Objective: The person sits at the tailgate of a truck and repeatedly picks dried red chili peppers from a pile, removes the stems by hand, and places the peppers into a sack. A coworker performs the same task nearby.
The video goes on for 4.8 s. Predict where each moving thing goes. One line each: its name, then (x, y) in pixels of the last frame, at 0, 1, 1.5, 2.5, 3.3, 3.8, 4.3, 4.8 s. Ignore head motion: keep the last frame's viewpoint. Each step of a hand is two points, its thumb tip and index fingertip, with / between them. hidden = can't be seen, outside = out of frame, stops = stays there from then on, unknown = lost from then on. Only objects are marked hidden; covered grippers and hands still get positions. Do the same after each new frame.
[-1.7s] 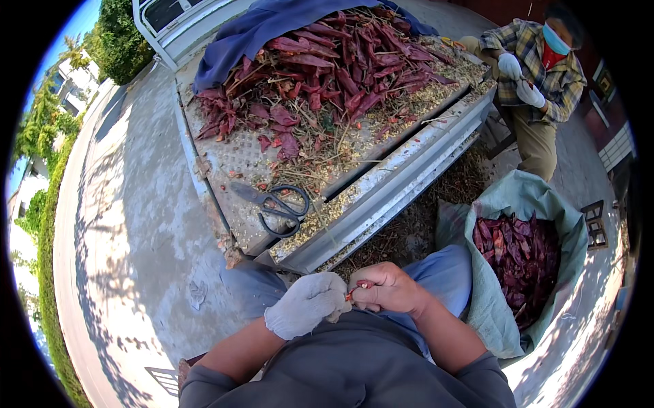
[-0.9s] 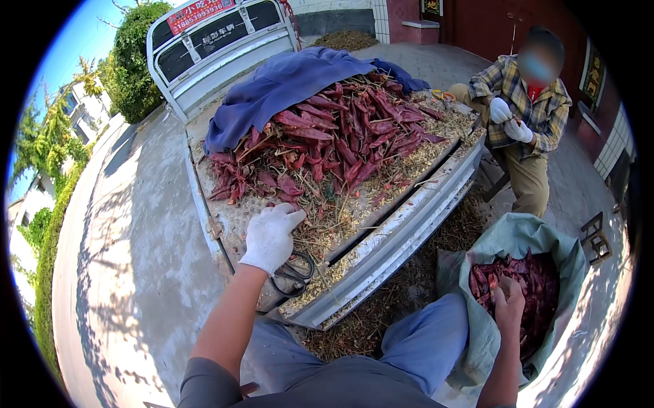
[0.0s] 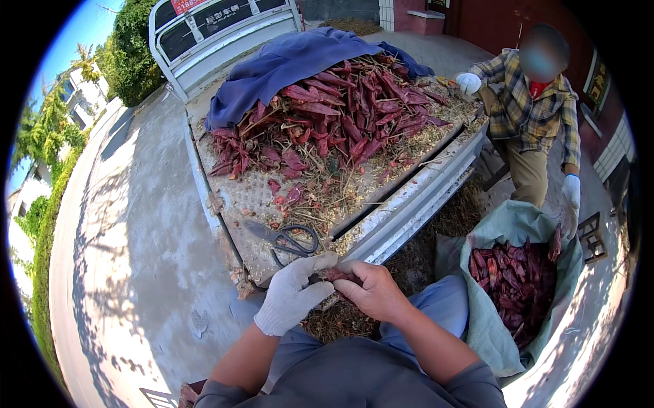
dried red chili pepper: (336, 275) (358, 296) (386, 292) hidden hidden hidden hidden hidden
dried red chili pepper: (294, 194) (294, 194) (294, 194) (340, 304) (406, 276) hidden hidden hidden
small red chili piece: (274, 186) (274, 186) (274, 186) (274, 186) (274, 186) (274, 186) (273, 198) (385, 263)
left hand: (324, 287)/(329, 264) (332, 304)/(334, 293) (280, 210)/(274, 211) (331, 315)/(323, 308) (345, 324)/(351, 310) (276, 203)/(272, 201) (268, 203)/(268, 191) (348, 268)/(350, 244)
right hand: (334, 287)/(332, 274) (350, 306)/(347, 304) (376, 299)/(372, 296) (349, 310)/(355, 304) (399, 283)/(393, 283) (510, 275)/(517, 261) (462, 273)/(461, 266) (387, 267)/(382, 267)

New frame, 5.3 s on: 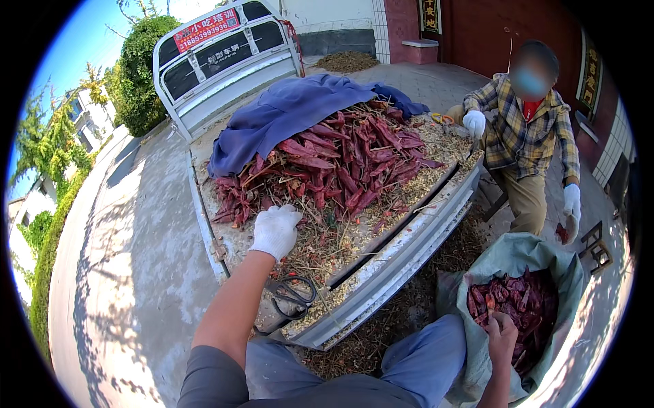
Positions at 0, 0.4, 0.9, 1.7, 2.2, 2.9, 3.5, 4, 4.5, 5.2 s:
wide dried red chili pepper: (293, 243) (295, 272) (337, 334) (344, 361) (355, 324) (382, 327) (339, 353) (358, 358) hidden hidden
left hand: (290, 233)/(296, 219) (285, 273)/(297, 259) (324, 339)/(331, 322) (316, 347)/(306, 346) (334, 358)/(325, 337) (329, 355)/(323, 353) (328, 361)/(320, 359) (337, 362)/(326, 360) (275, 276)/(281, 261) (280, 252)/(291, 241)
right hand: (492, 321)/(493, 316) (412, 316)/(410, 309) (336, 304)/(326, 305) (329, 350)/(341, 354) (360, 306)/(354, 307) (373, 316)/(369, 309) (349, 357)/(350, 353) (354, 339)/(350, 345) (504, 292)/(510, 280) (455, 309)/(456, 302)

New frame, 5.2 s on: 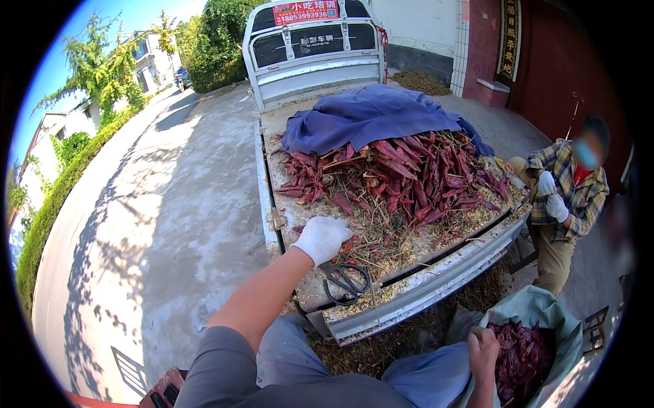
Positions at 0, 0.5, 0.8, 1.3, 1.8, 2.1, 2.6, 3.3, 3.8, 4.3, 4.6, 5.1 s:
dried red chili pepper: hidden hidden hidden (406, 324) (382, 342) (383, 337) (419, 341) (408, 342) (386, 320) hidden hidden hidden
small dried red chili pepper: (299, 230) (299, 230) (299, 230) (299, 230) (299, 230) (299, 230) (299, 230) (322, 217) (381, 312) hidden hidden hidden
left hand: (335, 241)/(348, 234) (338, 237)/(349, 229) (350, 228)/(363, 217) (394, 328)/(402, 312) (369, 346)/(366, 338) (373, 342)/(370, 337) (357, 351)/(357, 343) (312, 222)/(314, 218) (368, 320)/(374, 295) (336, 244)/(334, 239) (333, 248)/(336, 246) (407, 335)/(410, 318)
right hand: (472, 339)/(474, 333) (465, 345)/(465, 341) (456, 342)/(457, 337) (402, 333)/(407, 318) (382, 352)/(392, 345) (380, 343)/(376, 345) (425, 321)/(415, 330) (402, 335)/(399, 335) (378, 309)/(374, 312) (507, 329)/(513, 323) (458, 331)/(457, 325) (416, 331)/(410, 333)

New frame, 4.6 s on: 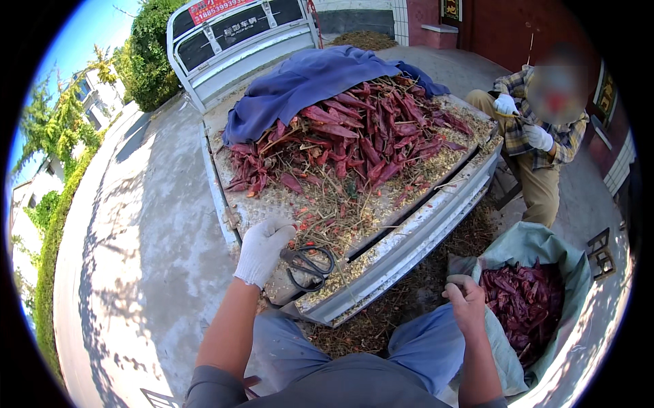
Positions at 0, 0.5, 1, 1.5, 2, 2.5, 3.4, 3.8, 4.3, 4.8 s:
black-handled scissors: (300, 262) (300, 262) (300, 262) (300, 262) (300, 262) (300, 262) (300, 262) (305, 257) (325, 283) (345, 324)
dried red chili pepper: hidden hidden hidden hidden (360, 196) (330, 223) (322, 305) (300, 311) (292, 306) (307, 314)
left hand: (292, 232)/(296, 229) (392, 307)/(393, 286) (401, 309)/(406, 296) (370, 204)/(371, 181) (344, 202)/(351, 191) (328, 232)/(329, 210) (322, 312)/(331, 303) (307, 319)/(315, 306) (293, 311)/(299, 306) (309, 315)/(317, 309)
right hand: (450, 288)/(448, 282) (402, 299)/(396, 303) (415, 299)/(411, 305) (513, 296)/(512, 291) (473, 312)/(469, 311) (389, 275)/(387, 263) (330, 294)/(325, 274) (327, 268)/(328, 257) (326, 309)/(342, 290) (348, 358)/(363, 318)

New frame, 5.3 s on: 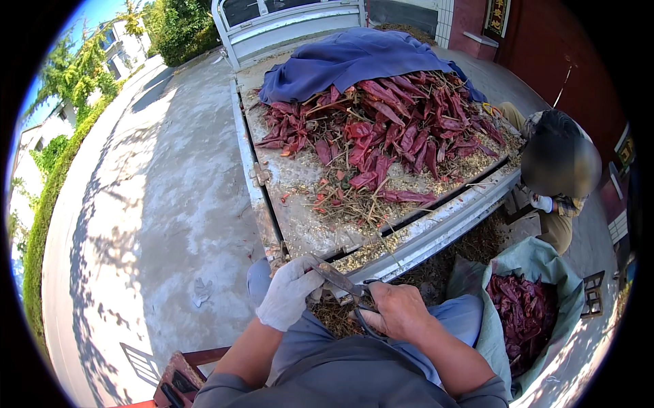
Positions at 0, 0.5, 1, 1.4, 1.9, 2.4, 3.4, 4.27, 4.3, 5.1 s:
black-handled scissors: (355, 292) (327, 220) (332, 223) stops
dried red chili pepper: (311, 271) (295, 255) (354, 269) (388, 282) (409, 297) (478, 288) hidden hidden hidden hidden
long dried red chili pepper: (405, 197) (405, 197) (405, 197) (405, 197) (405, 197) (405, 197) (392, 283) (389, 307) (390, 305) hidden
left hand: (319, 275)/(325, 272) (294, 258)/(302, 256) (351, 280)/(357, 258) (375, 288)/(380, 276) (397, 300)/(398, 292) (387, 263)/(385, 254) (391, 290)/(393, 271) (373, 311)/(365, 305) (375, 311)/(366, 305) (361, 306)/(374, 290)
right hand: (357, 315)/(376, 300) (325, 239)/(340, 231) (354, 278)/(351, 279) (385, 288)/(384, 288) (410, 300)/(408, 297) (480, 292)/(482, 286) (400, 295)/(406, 288) (383, 315)/(388, 309) (384, 315)/(387, 309) (424, 200)/(438, 204)

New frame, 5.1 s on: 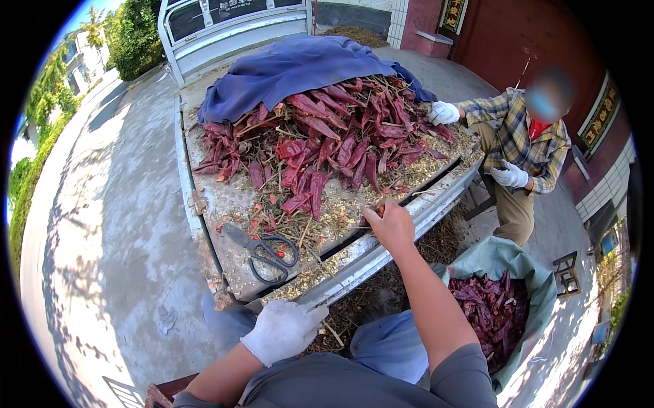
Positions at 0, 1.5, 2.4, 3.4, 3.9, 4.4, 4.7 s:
dried red chili pepper: (295, 203) (295, 203) (328, 306) (332, 314) (334, 323) hidden hidden
left hand: (310, 329)/(322, 312) (281, 212)/(278, 205) (314, 312)/(309, 302) (316, 328)/(313, 320) (324, 331)/(315, 327) (314, 334)/(316, 322) (320, 339)/(308, 338)
right hand: (367, 213)/(383, 215) (409, 297)/(410, 293) (334, 315)/(340, 306) (330, 316)/(330, 319) (335, 314)/(332, 330) (468, 285)/(476, 280) (372, 238)/(379, 229)

